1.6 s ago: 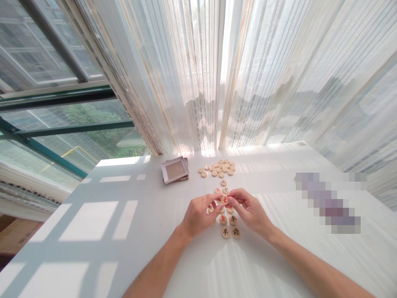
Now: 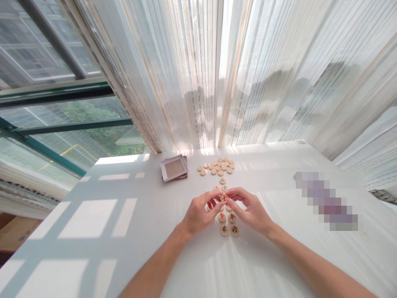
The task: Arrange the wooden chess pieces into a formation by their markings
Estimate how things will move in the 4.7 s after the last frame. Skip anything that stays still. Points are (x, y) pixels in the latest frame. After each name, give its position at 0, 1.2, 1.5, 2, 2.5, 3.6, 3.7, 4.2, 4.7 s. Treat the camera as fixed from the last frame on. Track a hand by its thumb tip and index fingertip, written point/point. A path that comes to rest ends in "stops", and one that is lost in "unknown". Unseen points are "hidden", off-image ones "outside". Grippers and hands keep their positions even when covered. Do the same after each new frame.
right hand: (228, 200)/(225, 195) (230, 199)/(227, 197) (228, 202)/(225, 195) (227, 204)/(223, 197) (226, 210)/(221, 203) (227, 206)/(224, 197) (227, 206)/(224, 196) (226, 204)/(224, 197) (227, 200)/(228, 199)

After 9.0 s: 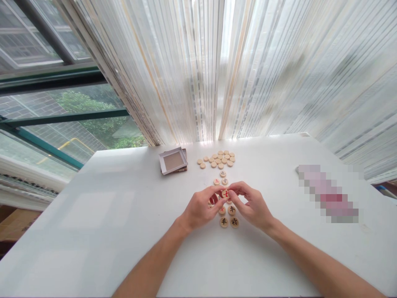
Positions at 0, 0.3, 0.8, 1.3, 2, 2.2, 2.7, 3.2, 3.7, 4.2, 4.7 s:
round wooden chess piece with red 士 marking: (226, 195) (223, 192) (223, 192) (229, 196) (237, 238) stops
round wooden chess piece with red character: (230, 164) (230, 164) (230, 164) (230, 164) (230, 164) (230, 164) (230, 164) (230, 164) (231, 164) (237, 171) (232, 176)
left hand: (225, 201)/(227, 189) (224, 199)/(227, 186) (223, 196)/(227, 184) (202, 177)/(204, 176) (197, 173)/(198, 171) (197, 173)/(198, 171) (198, 173)/(199, 171) (198, 173)/(199, 172) (198, 174)/(200, 174) (199, 174)/(200, 175) (202, 179)/(203, 178)
right hand: (230, 194)/(227, 192) (228, 197)/(223, 189) (227, 196)/(223, 188) (229, 194)/(231, 193) (240, 235)/(241, 237) (239, 232)/(240, 236) (241, 229)/(243, 235) (245, 194)/(244, 198) (237, 169)/(228, 163) (238, 174)/(234, 173) (235, 179)/(230, 173)

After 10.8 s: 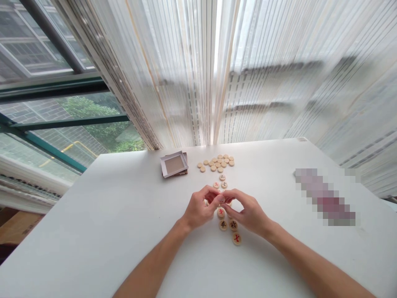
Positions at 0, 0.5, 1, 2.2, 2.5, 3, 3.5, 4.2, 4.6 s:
right hand: (224, 204)/(220, 198) (225, 200)/(223, 191) (227, 198)/(223, 191) (228, 197)/(224, 194) (228, 198)/(224, 193) (226, 202)/(222, 195) (224, 203)/(223, 198) (225, 204)/(221, 198) (225, 201)/(223, 193)

